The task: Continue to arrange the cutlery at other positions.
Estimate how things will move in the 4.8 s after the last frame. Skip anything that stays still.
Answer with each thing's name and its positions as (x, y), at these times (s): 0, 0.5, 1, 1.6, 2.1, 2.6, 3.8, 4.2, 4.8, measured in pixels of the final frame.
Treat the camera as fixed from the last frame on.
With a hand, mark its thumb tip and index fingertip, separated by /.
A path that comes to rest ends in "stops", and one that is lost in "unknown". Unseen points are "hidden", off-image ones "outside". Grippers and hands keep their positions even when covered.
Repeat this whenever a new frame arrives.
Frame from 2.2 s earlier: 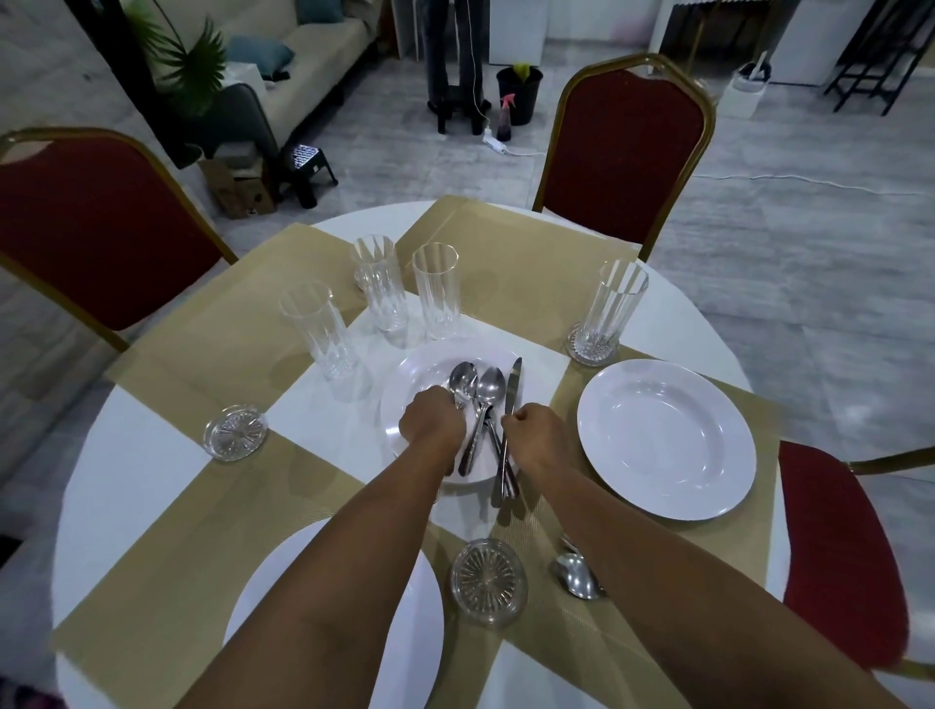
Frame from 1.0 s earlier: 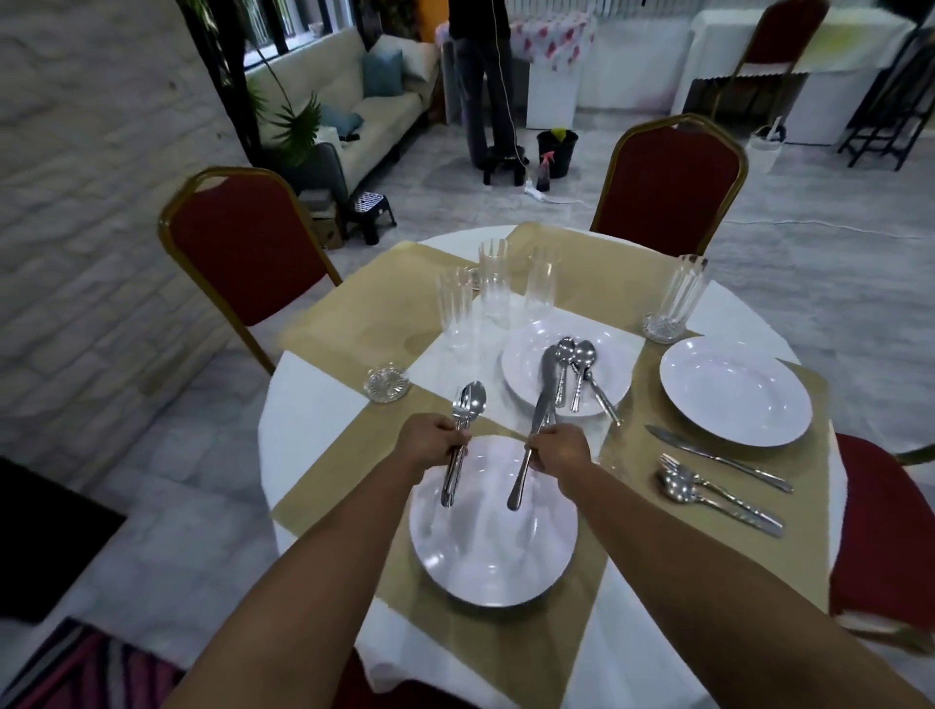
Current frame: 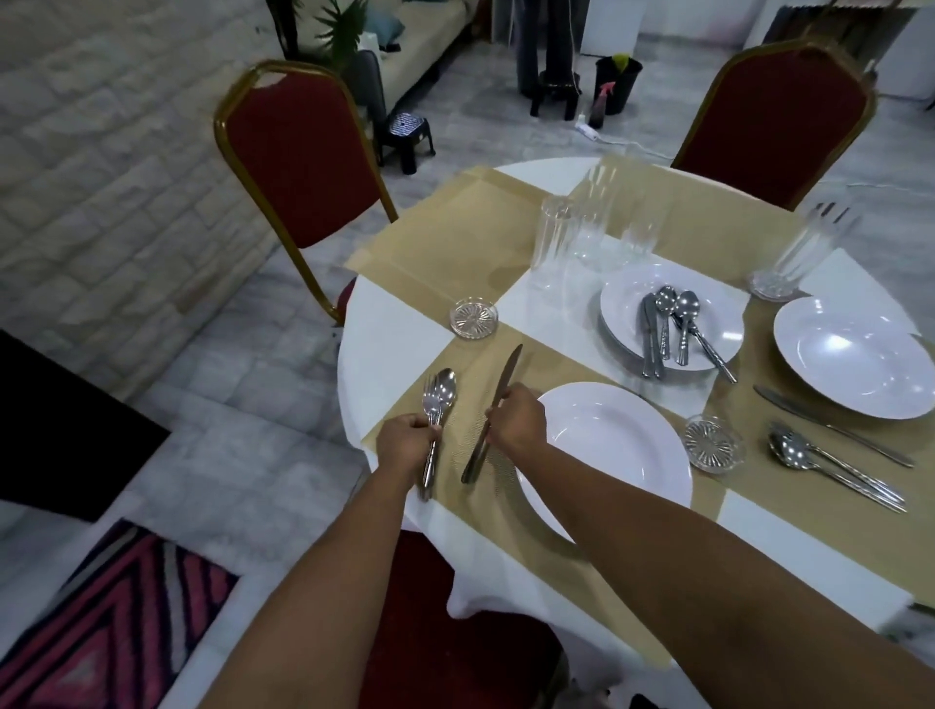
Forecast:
silver table knife: (492, 414) (481, 411) (480, 414) (495, 419) (503, 424) stops
silver spoon: (438, 427) (432, 429) (433, 429) (432, 431) (431, 431) (431, 432) (428, 398) (399, 382) (423, 397)
silver fork: (431, 436) (425, 436) (425, 436) (424, 437) (423, 439) (423, 438) (431, 446) (444, 457) (474, 410)
left hand: (440, 429)/(439, 426) (437, 430)/(429, 428) (438, 431)/(429, 430) (435, 430)/(427, 427) (434, 429)/(429, 429) (435, 428)/(429, 426) (433, 405)/(410, 396) (404, 386)/(382, 378) (428, 404)/(426, 391)
right hand: (491, 411)/(493, 404) (482, 404)/(490, 400) (472, 405)/(479, 387) (465, 443)/(496, 400) (473, 448)/(506, 405) (472, 451)/(506, 410) (460, 495)/(462, 487) (473, 500)/(468, 488) (466, 446)/(462, 449)

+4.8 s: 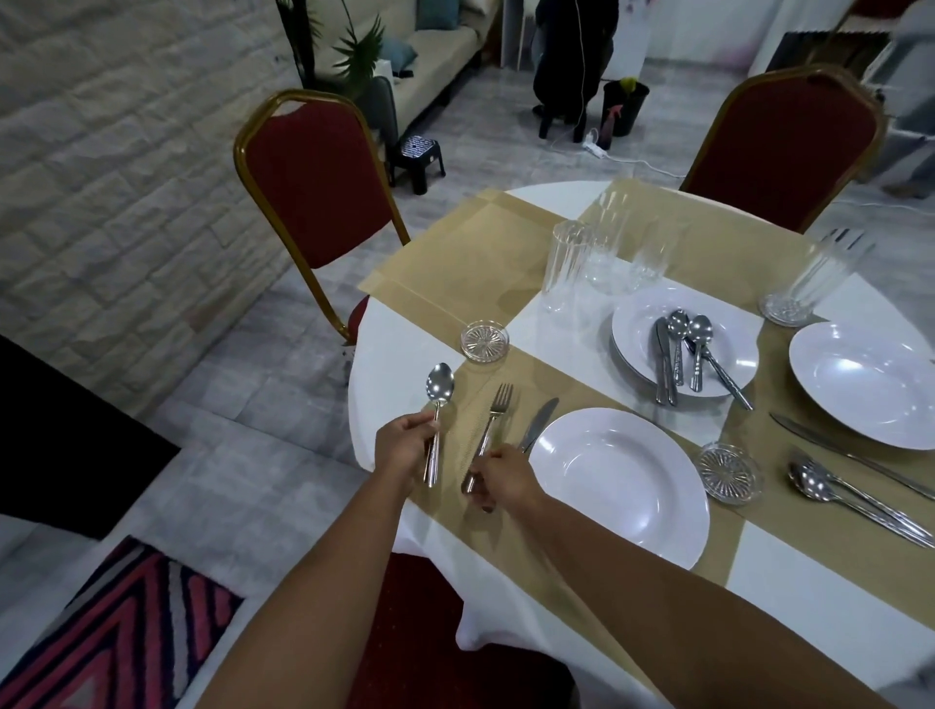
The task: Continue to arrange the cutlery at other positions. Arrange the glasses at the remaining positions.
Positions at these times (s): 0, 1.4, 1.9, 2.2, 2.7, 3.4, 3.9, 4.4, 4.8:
silver spoon: (435, 421) (473, 413) (479, 415) (479, 415) (478, 416) stops
left hand: (440, 429)/(438, 416) (458, 430)/(469, 416) (467, 432)/(474, 418) (463, 432)/(473, 418) (455, 439)/(465, 427) (454, 448)/(455, 429) (450, 451)/(452, 432) (439, 407)/(425, 392) (437, 403)/(408, 381)
right hand: (478, 473)/(474, 476) (493, 433)/(493, 432) (487, 443)/(481, 443) (487, 442)/(481, 444) (482, 444)/(478, 445) (490, 441)/(490, 442) (485, 442)/(482, 446) (510, 402)/(503, 410) (548, 301)/(591, 297)

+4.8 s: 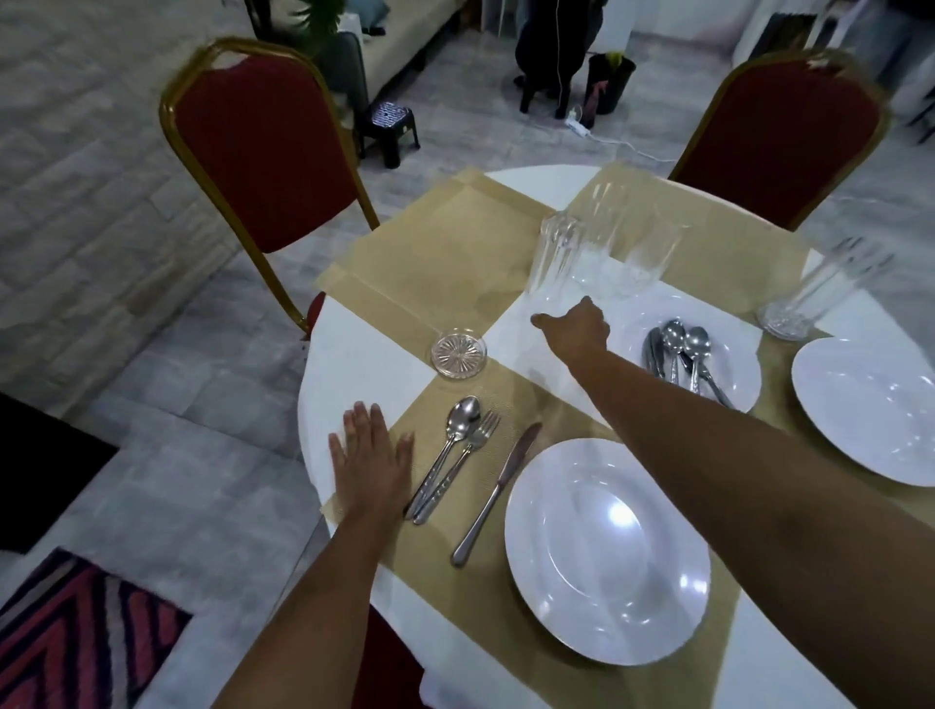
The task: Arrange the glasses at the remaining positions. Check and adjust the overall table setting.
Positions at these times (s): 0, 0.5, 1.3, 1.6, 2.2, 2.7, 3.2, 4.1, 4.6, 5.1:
tall clear ribbed glass: (552, 266) (555, 264) (627, 333) (722, 414) (752, 479) (735, 473) (724, 465) (715, 445) stops
left hand: (402, 431)/(368, 403) (405, 432)/(368, 404) (422, 452)/(397, 423) (564, 537)/(518, 489) (772, 680)/(722, 616) (756, 688)/(702, 631) (755, 691)/(701, 640) outside outside outside
right hand: (534, 312)/(582, 306) (529, 279)/(579, 272) (604, 352)/(634, 339) (709, 440)/(741, 425) (775, 536)/(787, 498) (767, 530)/(776, 488) (767, 538)/(774, 493) outside outside outside

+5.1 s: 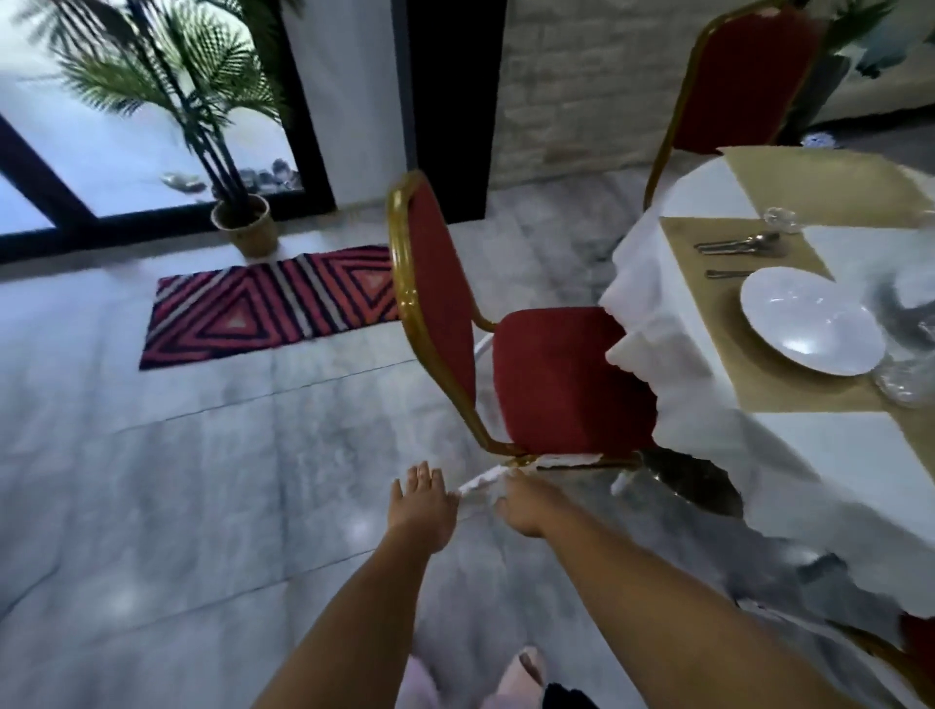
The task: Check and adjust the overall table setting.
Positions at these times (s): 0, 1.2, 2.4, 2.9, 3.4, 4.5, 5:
left hand: (454, 487)/(434, 462) (205, 308)/(197, 306) (321, 133)/(325, 133) (408, 92)/(409, 94) (500, 78)/(505, 81) (706, 103)/(721, 113) (823, 127)/(844, 140)
right hand: (494, 498)/(505, 478) (259, 295)/(278, 291) (350, 143)/(368, 154) (432, 113)/(445, 126) (517, 104)/(528, 117) (703, 133)/(713, 153) (810, 161)/(818, 187)

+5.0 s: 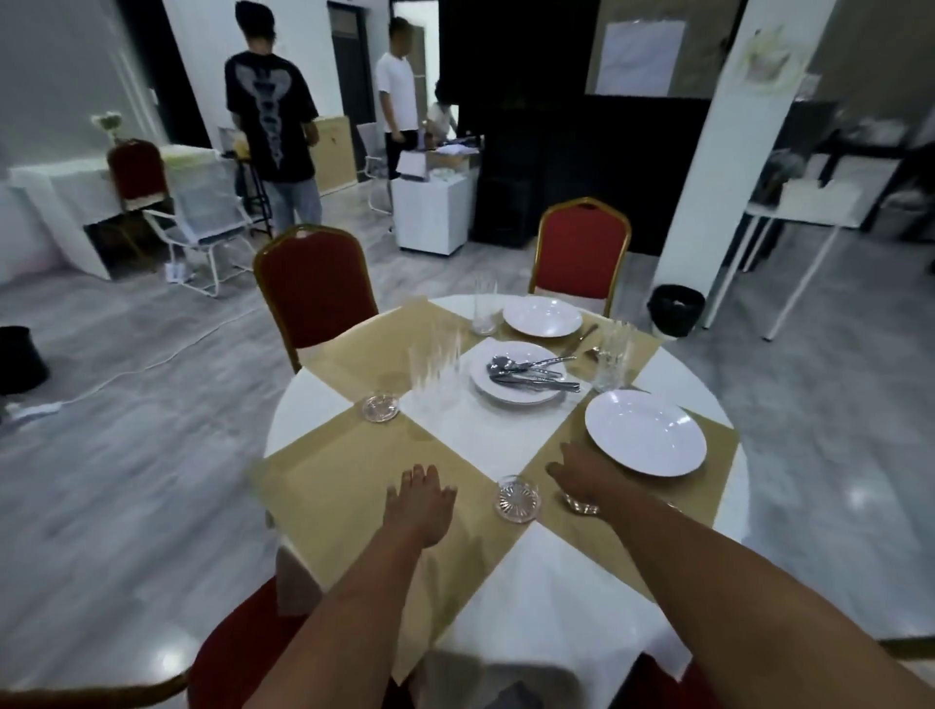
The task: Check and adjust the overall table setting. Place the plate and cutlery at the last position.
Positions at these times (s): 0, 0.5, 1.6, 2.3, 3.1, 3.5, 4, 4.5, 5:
white deep plate: (517, 373) (517, 373) (516, 380) (513, 392) (513, 395) (513, 390) stops
white deep plate: hidden hidden (519, 384) (537, 364) (552, 303) (550, 339) (509, 392) (428, 461) (402, 501)
silver table knife: hidden hidden (534, 390) (527, 408) (528, 404) (526, 401) (525, 398) stops
silver spoon: hidden hidden (520, 375) (517, 391) (513, 393) hidden hidden hidden hidden
left hand: (449, 483)/(430, 463) (499, 390)/(479, 379) (497, 400)/(475, 389) (478, 413)/(464, 394) (482, 416)/(471, 396) (484, 387)/(464, 383) (461, 378)/(449, 372) (379, 436)/(376, 424) (353, 473)/(348, 458)
right hand: (552, 463)/(566, 449) (562, 372)/(571, 369) (563, 362)/(563, 367) (568, 360)/(572, 365) (593, 300)/(595, 302) (596, 330)/(597, 330) (559, 374)/(567, 369) (458, 459)/(500, 451) (423, 502)/(459, 490)

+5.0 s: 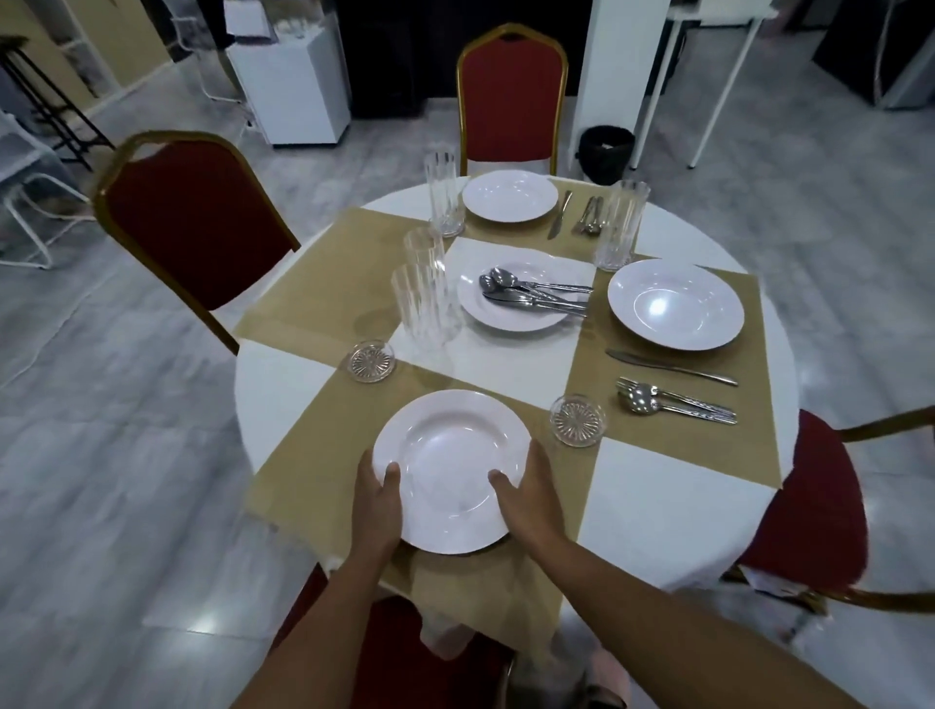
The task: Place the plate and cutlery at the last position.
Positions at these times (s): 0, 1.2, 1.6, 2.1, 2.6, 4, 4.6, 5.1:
white deep plate: (454, 469) (480, 484) (463, 477) stops
silver table knife: (533, 301) (533, 301) (533, 301) (533, 301) (536, 295) (567, 256) (581, 248) (583, 247)
left hand: (390, 463)/(371, 444) (419, 476)/(393, 453) (429, 433)/(412, 414) (508, 337)/(499, 325) (515, 312)/(510, 303) (519, 290)/(516, 300) (549, 273)/(541, 290) (547, 280)/(539, 291)
right hand: (492, 470)/(521, 439) (529, 496)/(567, 454) (576, 421)/(572, 395) (581, 295)/(573, 307) (559, 294)/(552, 298) (585, 271)/(579, 271) (599, 266)/(593, 267) (601, 265)/(595, 266)

